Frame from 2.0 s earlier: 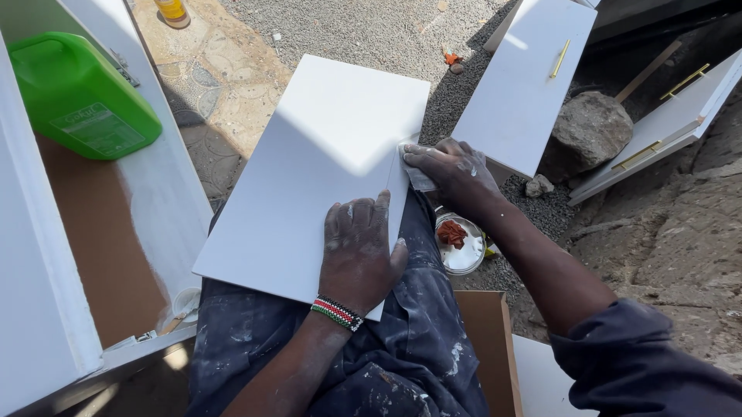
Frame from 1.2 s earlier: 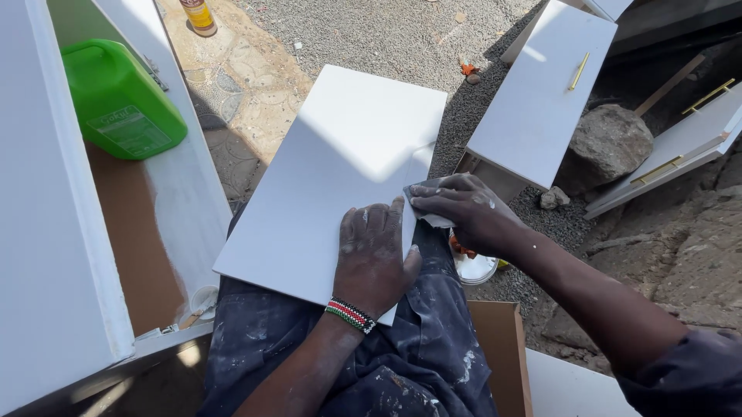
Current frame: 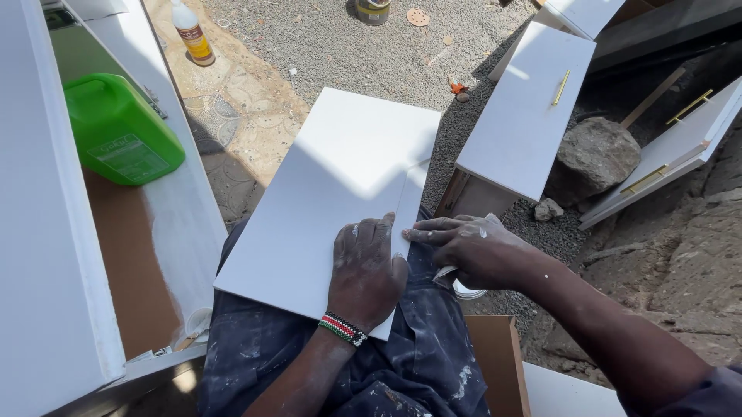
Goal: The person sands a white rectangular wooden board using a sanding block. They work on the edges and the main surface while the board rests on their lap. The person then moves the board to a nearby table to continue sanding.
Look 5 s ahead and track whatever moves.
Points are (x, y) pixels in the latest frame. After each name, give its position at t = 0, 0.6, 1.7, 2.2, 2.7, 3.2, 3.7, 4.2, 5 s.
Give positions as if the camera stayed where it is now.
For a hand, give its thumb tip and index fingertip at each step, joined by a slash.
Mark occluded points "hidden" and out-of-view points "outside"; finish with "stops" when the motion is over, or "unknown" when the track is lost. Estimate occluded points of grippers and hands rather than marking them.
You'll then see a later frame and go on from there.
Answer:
white wooden board with recessed handle: (337, 204) (331, 211) (305, 237) (269, 230) (278, 234) (278, 236) (278, 235) (274, 240) (355, 238)
folded gray sandpaper: (454, 262) (454, 264) (443, 304) (430, 264) (417, 245) (381, 265) (380, 272) (425, 259) (445, 317)
left hand: (396, 258)/(393, 215) (393, 279)/(400, 221) (333, 308)/(363, 220) (315, 297)/(336, 204) (326, 292)/(356, 211) (331, 294)/(358, 215) (332, 295)/(358, 213) (330, 303)/(358, 215) (345, 302)/(364, 288)
right hand: (429, 279)/(450, 276) (439, 290)/(442, 288) (417, 325)/(391, 243) (371, 287)/(353, 225) (395, 229)/(410, 219) (339, 246)/(356, 235) (340, 255)/(364, 259) (409, 213)/(382, 231) (409, 261)/(388, 284)

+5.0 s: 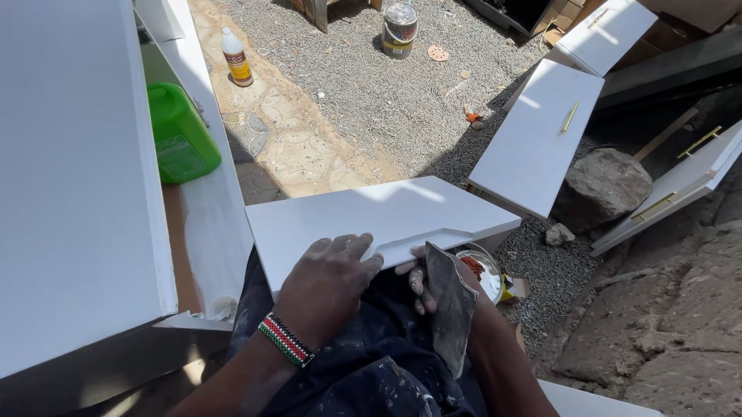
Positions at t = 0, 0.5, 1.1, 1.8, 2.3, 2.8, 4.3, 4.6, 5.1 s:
white wooden board with recessed handle: (371, 224) (383, 227) (380, 233) (363, 237) (356, 234) stops
folded gray sandpaper: (450, 305) (444, 310) (447, 317) (466, 311) (489, 244) (441, 278) (453, 281) (457, 275) (420, 272)
left hand: (359, 274)/(377, 263) (365, 294)/(375, 299) (399, 260)/(401, 264) (389, 264)/(399, 265) (390, 263)/(403, 262) (392, 267)/(409, 261) (389, 267)/(405, 261) stops
right hand: (418, 251)/(398, 272) (412, 258)/(386, 273) (427, 266)/(404, 273) (438, 259)/(430, 278) (481, 263)/(485, 235) (462, 312)/(429, 262) (456, 293)/(444, 273) (454, 282)/(440, 269) (417, 281)/(412, 269)

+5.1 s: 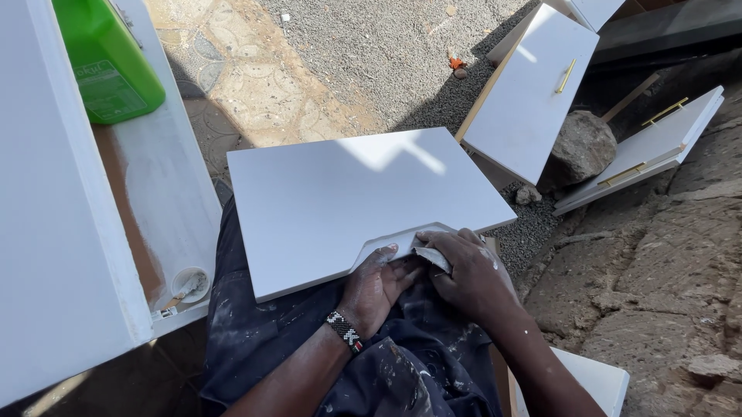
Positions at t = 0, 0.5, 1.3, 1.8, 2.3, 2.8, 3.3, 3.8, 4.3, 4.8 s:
white wooden board with recessed handle: (357, 206) (358, 205) (355, 207) (359, 203) (388, 201) (376, 203) (385, 196) (380, 201) stops
folded gray sandpaper: (437, 257) (449, 260) (438, 256) (412, 273) (498, 275) (441, 273) (438, 263) (429, 275) (443, 281) (430, 262)
left hand: (394, 246)/(407, 238) (379, 232)/(408, 231) (379, 237)/(398, 236) (374, 231)/(409, 235) (402, 260)/(421, 249) (402, 256)/(421, 249) (315, 247)/(330, 221) (350, 249)/(362, 240) (359, 254)/(370, 243) (370, 254)/(385, 248)
right hand: (434, 267)/(429, 254) (441, 273)/(440, 261) (438, 276)/(430, 243) (416, 292)/(405, 274) (487, 281)/(484, 263) (453, 303)/(432, 248) (442, 289)/(426, 248) (403, 286)/(407, 259) (453, 252)/(449, 260) (407, 242)/(423, 244)

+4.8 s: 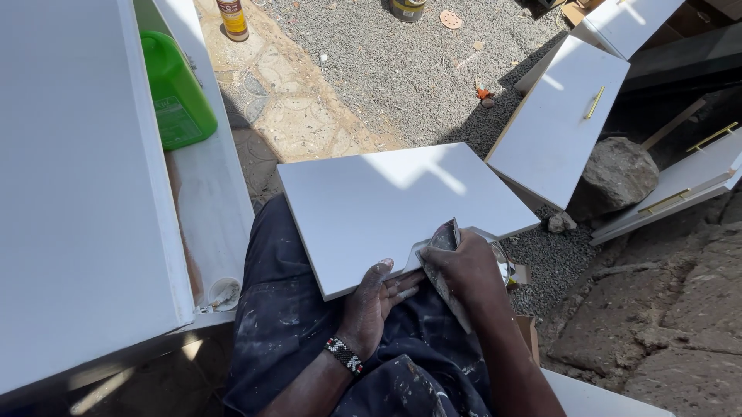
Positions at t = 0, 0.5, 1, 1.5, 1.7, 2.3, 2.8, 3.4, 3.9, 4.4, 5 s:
folded gray sandpaper: (445, 272) (439, 275) (440, 274) (439, 275) (433, 274) (435, 281) (433, 274) (439, 300) (442, 270) (446, 269) (452, 255)
left hand: (388, 264)/(403, 260) (395, 267)/(408, 257) (395, 267)/(407, 258) (396, 268)/(406, 259) (394, 268)/(410, 262) (392, 266)/(404, 258) (394, 267)/(405, 260) (391, 264)/(408, 257) (384, 264)/(389, 265) (380, 263)/(384, 263) (379, 262)/(381, 264)
right hand: (423, 252)/(440, 255) (421, 250)/(431, 254) (417, 252)/(421, 256) (424, 252)/(430, 258) (424, 246)/(427, 249) (419, 257)/(422, 259) (419, 247)/(426, 254) (410, 286)/(440, 283) (445, 300)/(429, 243) (417, 291)/(402, 265) (419, 292)/(416, 280)

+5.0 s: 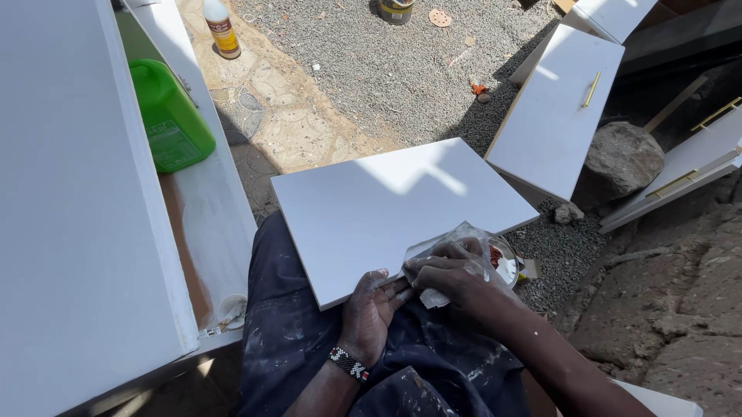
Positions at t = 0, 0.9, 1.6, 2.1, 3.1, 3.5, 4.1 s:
folded gray sandpaper: (454, 262) (458, 261) (470, 261) (448, 303) (462, 267) (456, 264) (441, 283)
right hand: (423, 302)/(420, 290) (422, 284)/(426, 281) (426, 297)/(429, 277) (461, 320)/(422, 300) (440, 286)/(439, 278) (431, 286)/(420, 256) (419, 308)/(409, 281)

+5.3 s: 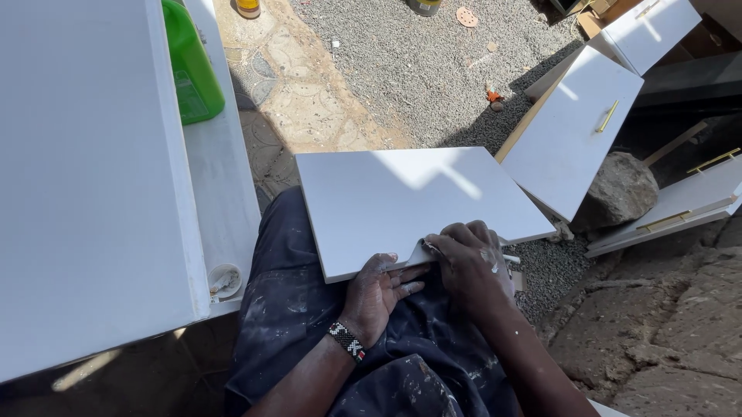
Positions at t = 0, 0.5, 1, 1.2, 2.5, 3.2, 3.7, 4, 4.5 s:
folded gray sandpaper: (475, 250) (468, 252) (468, 237) (453, 235) hidden (425, 287) (440, 308) (425, 294) (457, 351)
right hand: (438, 256)/(427, 239) (419, 272)/(418, 265) (425, 266)/(414, 255) (411, 275)/(408, 264) (420, 335)/(427, 330) (424, 247)/(425, 246) (418, 265)/(419, 263) (425, 250)/(427, 248) (422, 291)/(420, 281)

